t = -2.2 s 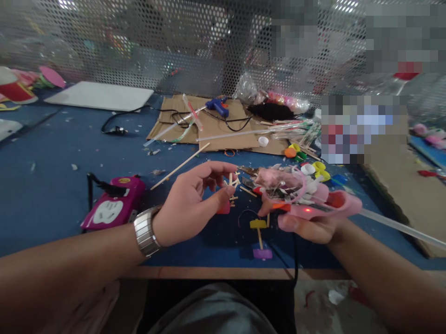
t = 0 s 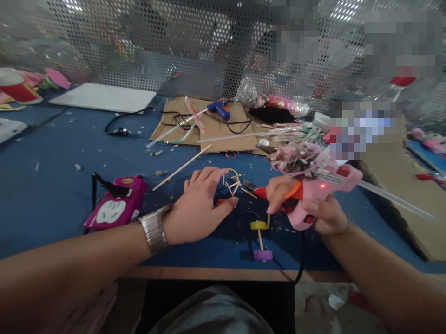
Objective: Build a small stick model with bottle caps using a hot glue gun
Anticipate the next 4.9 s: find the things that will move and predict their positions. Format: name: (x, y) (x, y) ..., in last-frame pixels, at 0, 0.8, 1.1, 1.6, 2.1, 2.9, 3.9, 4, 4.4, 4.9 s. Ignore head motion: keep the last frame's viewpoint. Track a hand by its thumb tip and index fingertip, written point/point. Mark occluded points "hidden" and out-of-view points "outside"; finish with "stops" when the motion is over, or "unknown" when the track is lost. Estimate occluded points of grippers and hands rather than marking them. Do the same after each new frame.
pink hot glue gun: (314, 179) (313, 177) (313, 177) (313, 178) (297, 184) stops
left hand: (232, 199)/(233, 174) (233, 199)/(232, 177) (233, 200)/(232, 177) (234, 189)/(234, 171) (235, 178)/(233, 181) (229, 169)/(231, 177) (223, 165)/(228, 170) (223, 164)/(229, 167) (218, 163)/(230, 159) (228, 167)/(231, 173)
right hand: (303, 211)/(272, 218) (309, 208)/(273, 217) (309, 209)/(273, 217) (306, 209)/(271, 217) (295, 220)/(269, 230) (295, 222)/(277, 236) (292, 222)/(269, 232) (289, 222)/(268, 232) (288, 218)/(268, 229) (293, 220)/(277, 233)

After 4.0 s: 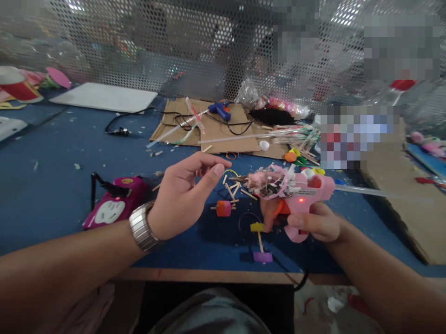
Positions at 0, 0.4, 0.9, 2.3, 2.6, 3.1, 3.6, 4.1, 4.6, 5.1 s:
pink hot glue gun: (293, 189) (292, 187) (295, 186) (292, 188) (291, 186) (295, 180) (299, 177) (309, 172) (316, 168) (318, 170)
left hand: (223, 165)/(229, 167) (219, 164)/(231, 160) (229, 168)/(231, 174) (216, 167)/(232, 169) (216, 167)/(233, 167) (216, 167)/(234, 165) (220, 172)/(229, 188) (206, 163)/(208, 196) (208, 161)/(223, 178) (235, 185)/(232, 174)
right hand: (290, 224)/(268, 234) (288, 220)/(268, 231) (294, 222)/(277, 235) (289, 222)/(271, 233) (286, 218)/(267, 227) (287, 209)/(268, 219) (289, 206)/(268, 217) (294, 194)/(270, 205) (300, 192)/(274, 203) (303, 193)/(275, 206)

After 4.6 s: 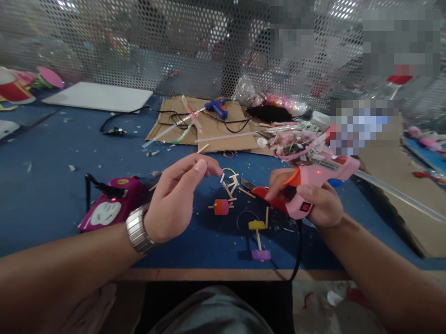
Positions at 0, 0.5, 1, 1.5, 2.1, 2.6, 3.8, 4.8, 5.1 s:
pink hot glue gun: (312, 165) (314, 166) (313, 166) (309, 169) (292, 182) (286, 170) (313, 154) (310, 163) (303, 168)
orange and pink bottle caps with sticks: (221, 207) (221, 207) (221, 207) (221, 207) (221, 207) (221, 207) (224, 199) (233, 184) (231, 182)
left hand: (203, 159)/(219, 177) (231, 183)/(228, 172) (209, 162)/(217, 165) (196, 156)/(218, 153) (199, 158)/(212, 154) (193, 154)/(207, 153) (223, 207)/(228, 189) (239, 194)/(226, 165) (236, 191)/(220, 166)
right hand: (297, 189)/(271, 201) (300, 190)/(272, 203) (297, 190)/(270, 203) (296, 196)/(269, 207) (291, 214)/(267, 223) (269, 191)/(264, 193) (309, 158)/(288, 167) (312, 170)/(284, 188) (308, 178)/(277, 194)

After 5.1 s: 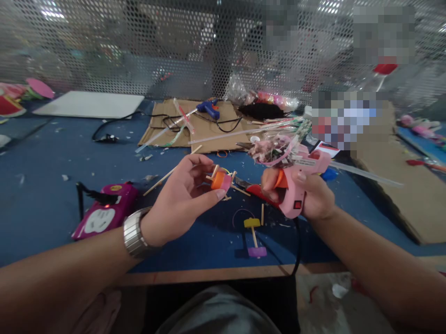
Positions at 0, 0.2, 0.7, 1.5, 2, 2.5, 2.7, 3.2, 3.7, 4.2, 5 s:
pink hot glue gun: (291, 164) (290, 164) (288, 170) (291, 165) (295, 160) (294, 160) (293, 161) (283, 169) (275, 171) (275, 168) (279, 168)
orange and pink bottle caps with sticks: (222, 182) (222, 181) (236, 205) (234, 200) (230, 197) (225, 190) (227, 191) (220, 186) (214, 177) (215, 174) (220, 181)
left hand: (228, 191)/(212, 167) (229, 195)/(214, 165) (239, 216)/(226, 184) (239, 209)/(228, 186) (236, 199)/(227, 184) (232, 194)/(223, 181) (234, 193)/(223, 180) (221, 188)/(219, 175) (215, 177)/(213, 172) (216, 177)/(212, 170) (218, 179)/(218, 173)
right hand: (295, 174)/(268, 191) (294, 175)/(266, 190) (292, 179)/(264, 200) (296, 173)/(259, 191) (294, 167)/(259, 169) (296, 168)/(260, 178) (296, 169)/(261, 181) (286, 178)/(256, 192) (275, 179)/(253, 189) (275, 174)/(259, 187) (286, 173)/(265, 196)

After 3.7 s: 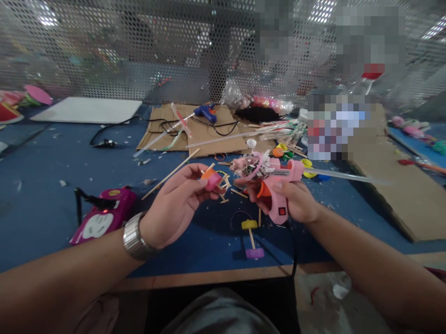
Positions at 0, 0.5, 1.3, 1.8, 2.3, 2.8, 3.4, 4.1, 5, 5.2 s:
right hand: (270, 181)/(250, 191) (270, 176)/(255, 189) (281, 176)/(261, 198) (279, 178)/(262, 197) (278, 178)/(262, 196) (278, 177)/(261, 196) (278, 179)/(260, 195) (279, 179)/(259, 196) (278, 178)/(265, 199) (279, 178)/(264, 200)

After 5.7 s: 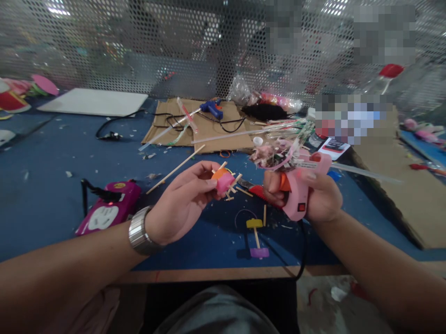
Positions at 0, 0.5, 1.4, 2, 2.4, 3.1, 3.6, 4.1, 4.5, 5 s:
pink hot glue gun: (293, 166) (299, 165) (284, 164) (294, 156) (287, 161) (285, 160) (286, 161) stops
orange and pink bottle caps with sticks: (223, 180) (223, 177) (218, 170) (209, 163) (215, 166) (219, 169) (218, 172) stops
left hand: (223, 181)/(222, 173) (228, 180)/(223, 170) (225, 175)/(220, 162) (212, 167)/(210, 157) (220, 170)/(217, 162) (221, 173)/(221, 165) (224, 174)/(221, 167) (222, 175)/(219, 167) stops
right hand: (305, 173)/(275, 191) (313, 173)/(284, 193) (290, 162)/(263, 184) (299, 147)/(268, 179) (299, 149)/(264, 182) (297, 150)/(263, 181) (298, 148)/(264, 182) (300, 146)/(264, 181) (304, 145)/(270, 184) (305, 146)/(271, 184)

